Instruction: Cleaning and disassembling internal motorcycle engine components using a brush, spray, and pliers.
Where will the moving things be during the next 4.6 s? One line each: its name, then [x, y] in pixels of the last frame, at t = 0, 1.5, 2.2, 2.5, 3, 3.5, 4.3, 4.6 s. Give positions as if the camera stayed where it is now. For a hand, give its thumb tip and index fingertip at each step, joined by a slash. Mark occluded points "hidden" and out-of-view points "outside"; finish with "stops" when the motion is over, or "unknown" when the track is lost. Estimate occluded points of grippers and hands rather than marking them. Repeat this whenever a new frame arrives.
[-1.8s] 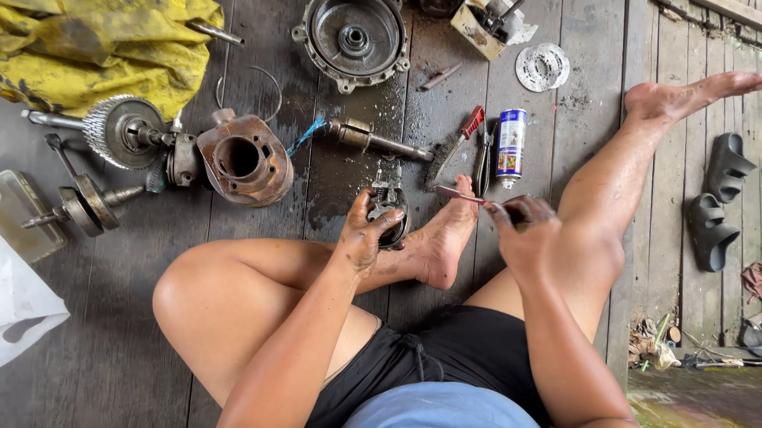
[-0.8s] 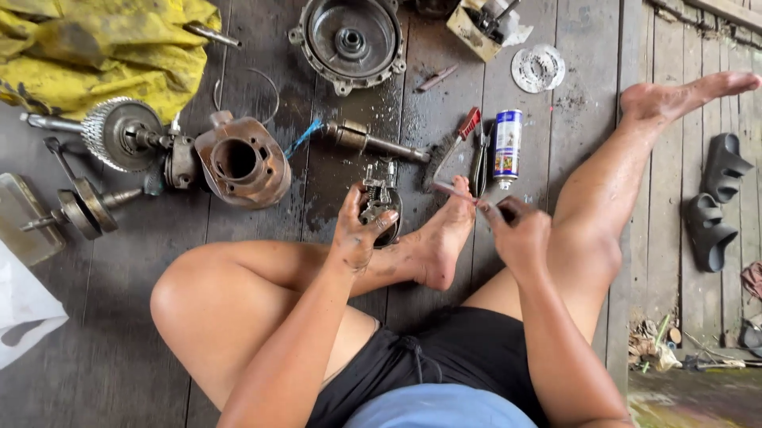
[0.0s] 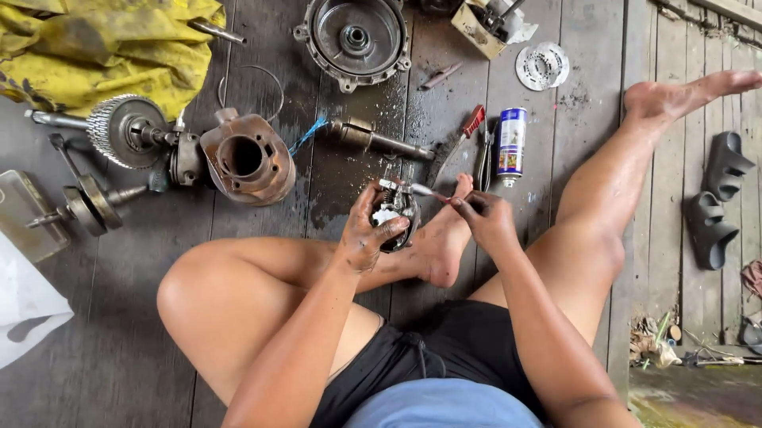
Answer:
greasy metal gear selector assembly: [394, 215] [400, 223] [405, 223] [398, 222] [385, 212] [383, 212] [381, 208] [380, 204]
red toothbrush: [445, 199] [435, 237] [460, 255] [450, 241] [476, 188] [489, 181] [430, 209] [444, 194]
left hand: [414, 227]/[404, 189] [378, 201]/[392, 191] [388, 198]/[403, 199] [380, 195]/[397, 199] [352, 189]/[374, 186] [373, 189]/[378, 178] [379, 184]/[376, 186] [372, 179]/[374, 176]
right hand: [455, 201]/[463, 216] [400, 259]/[418, 217] [410, 256]/[420, 220] [405, 262]/[415, 221] [482, 204]/[449, 215] [496, 195]/[468, 208] [452, 212]/[458, 215] [467, 202]/[473, 204]

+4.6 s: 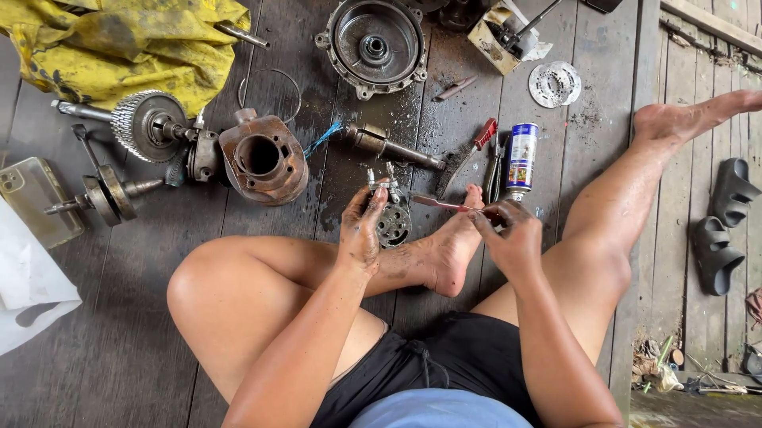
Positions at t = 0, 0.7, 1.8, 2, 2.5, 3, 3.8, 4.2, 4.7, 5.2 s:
greasy metal gear selector assembly: [391, 214] [388, 212] [399, 222] [399, 222] [399, 227] [403, 230] [405, 232] [399, 228] [405, 222] [389, 209]
red toothbrush: [454, 207] [478, 213] [462, 225] [450, 220] [444, 238] [435, 247] [434, 253] [450, 231] [468, 226] [428, 231]
left hand: [384, 190]/[385, 186] [368, 188]/[391, 180] [386, 194]/[417, 190] [383, 197]/[409, 194] [375, 192]/[416, 196] [407, 195]/[413, 208] [415, 202]/[414, 219] [415, 204]/[412, 220] [394, 201]/[400, 204] [388, 193]/[393, 182]
right hand: [475, 216]/[482, 219] [486, 217]/[487, 222] [468, 226]/[475, 232] [472, 220]/[476, 230] [457, 236]/[464, 238] [454, 247]/[471, 248] [459, 253]/[477, 254] [473, 240]/[488, 246] [484, 231]/[492, 242] [458, 254]/[449, 238]

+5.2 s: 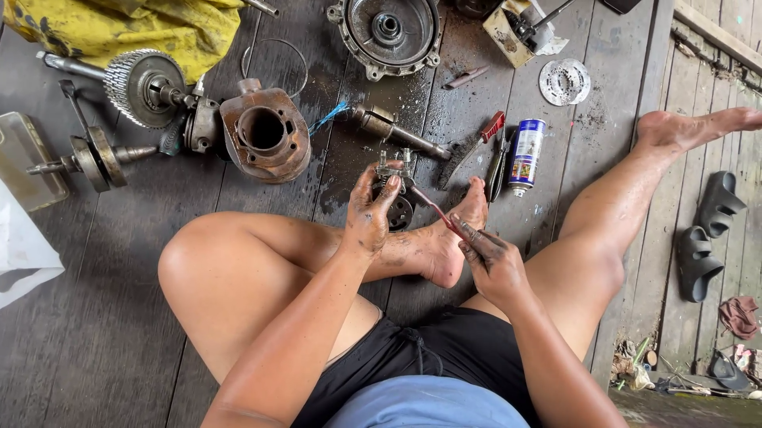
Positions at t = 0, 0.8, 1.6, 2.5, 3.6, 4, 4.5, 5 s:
greasy metal gear selector assembly: [394, 194] [377, 186] [351, 166] [388, 187] [371, 181] [373, 185] [382, 201] [382, 197]
red toothbrush: [444, 218] [456, 211] [387, 196] [387, 196] [387, 196] [387, 196] hidden hidden
green-handled circlip pliers: [498, 165] [498, 165] [500, 158] [472, 223] [479, 217] [486, 222] [489, 226] [484, 234]
left hand: [396, 177]/[400, 166] [374, 167]/[383, 156] [332, 160]/[343, 126] [382, 172]/[391, 159] [360, 165]/[365, 156] [363, 167]/[376, 149] [375, 191]/[398, 166] [371, 175]/[391, 161]
right hand: [461, 245]/[453, 228] [477, 241]/[478, 242] [489, 168]/[511, 156] [485, 239]/[484, 225] [517, 237]/[497, 207] [509, 250]/[506, 222] [509, 246]/[503, 228] [499, 260]/[503, 232]

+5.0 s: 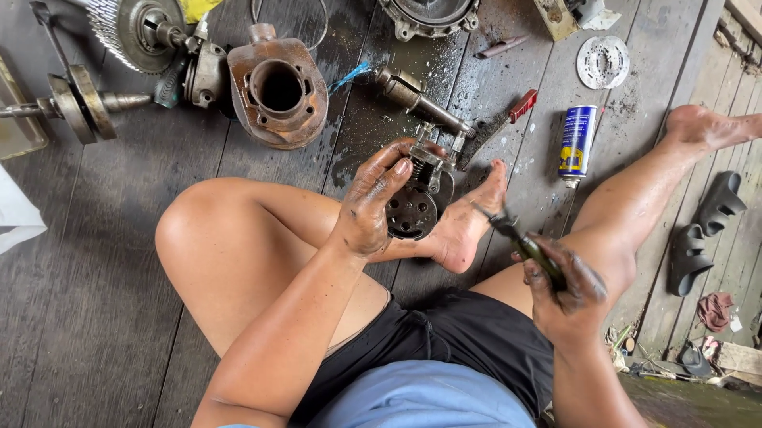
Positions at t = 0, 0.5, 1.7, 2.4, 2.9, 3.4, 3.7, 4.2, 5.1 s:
greasy metal gear selector assembly: [418, 193] [429, 205] [423, 197] [427, 190] [419, 195] [429, 202] [431, 204] stops
green-handled circlip pliers: [522, 241] [498, 241] [513, 251] [507, 250] [500, 249] [497, 250] [490, 251] stops
left hand: [409, 167]/[431, 151] [425, 183]/[445, 168] [420, 177]/[433, 161] [452, 205]/[442, 162] [414, 173]/[431, 153] [423, 194]/[431, 158] [427, 198]/[434, 162] [427, 188]/[440, 162] [431, 186]/[443, 177]
right hand: [528, 267]/[538, 238] [520, 268]/[521, 248] [530, 280]/[530, 253] [524, 274]/[515, 253] [510, 268]/[513, 253] [510, 277]/[517, 252] [504, 278]/[507, 252] [503, 273]/[510, 250] [514, 268]/[510, 245]

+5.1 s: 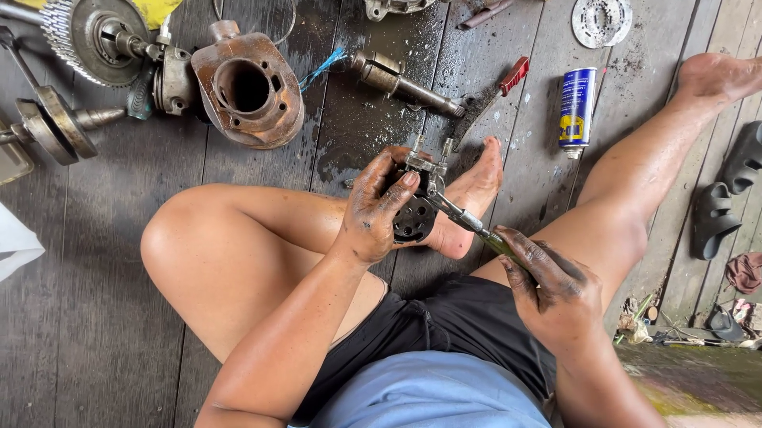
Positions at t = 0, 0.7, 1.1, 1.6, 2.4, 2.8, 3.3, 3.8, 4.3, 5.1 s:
greasy metal gear selector assembly: [417, 199] [417, 197] [412, 193] [415, 205] [414, 207] [424, 207] [434, 206] [400, 195] [389, 188] [402, 191]
green-handled circlip pliers: [482, 233] [484, 235] [512, 232] [504, 215] [514, 240] [508, 250] [497, 254] [521, 251] [455, 190] hidden
left hand: [412, 176]/[425, 165] [413, 176]/[424, 157] [405, 167]/[416, 151] [401, 198]/[425, 157] [390, 194]/[428, 160] [407, 187]/[439, 161] [429, 204]/[442, 178] [380, 177]/[399, 148] [374, 174]/[397, 133] [406, 203]/[377, 136]
right hand: [507, 255]/[501, 232] [509, 264]/[505, 232] [525, 259]/[535, 235] [514, 246]/[513, 222] [512, 261]/[526, 239] [522, 270]/[533, 250] [532, 283]/[530, 261] [550, 284]/[550, 253] [461, 199]/[461, 193] [409, 248]/[432, 173]

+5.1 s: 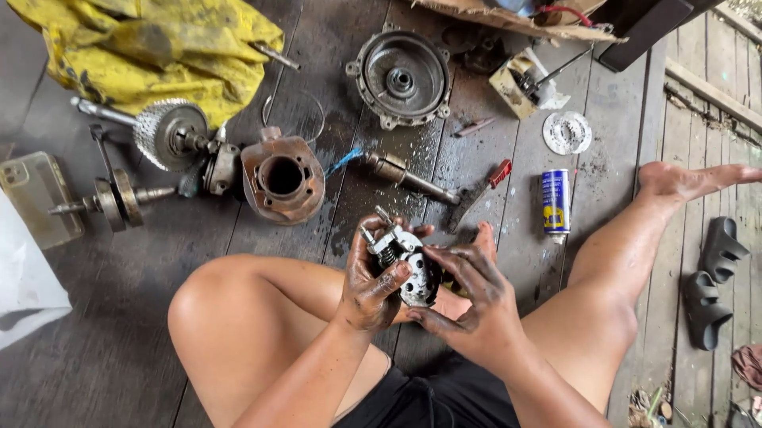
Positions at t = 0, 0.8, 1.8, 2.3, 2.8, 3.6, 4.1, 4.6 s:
greasy metal gear selector assembly: [405, 264] [404, 287] [395, 288] [400, 272] [429, 286] [495, 292] [541, 327] [520, 322]
green-handled circlip pliers: hidden hidden hidden hidden [453, 312] [583, 311] [592, 351] [574, 351]
left hand: [408, 273]/[385, 222] [372, 263]/[404, 264] [350, 291]/[398, 270] [385, 255]/[378, 233] [410, 263]/[415, 245] [491, 250]/[504, 240] [550, 304]/[545, 288] [534, 304]/[524, 290]
right hand: [412, 313]/[427, 249] [403, 315]/[424, 273] [388, 310]/[422, 281] [390, 299]/[424, 265] [449, 319]/[462, 303] [582, 326]/[603, 312] [606, 364]/[629, 357] [601, 368]/[609, 361]

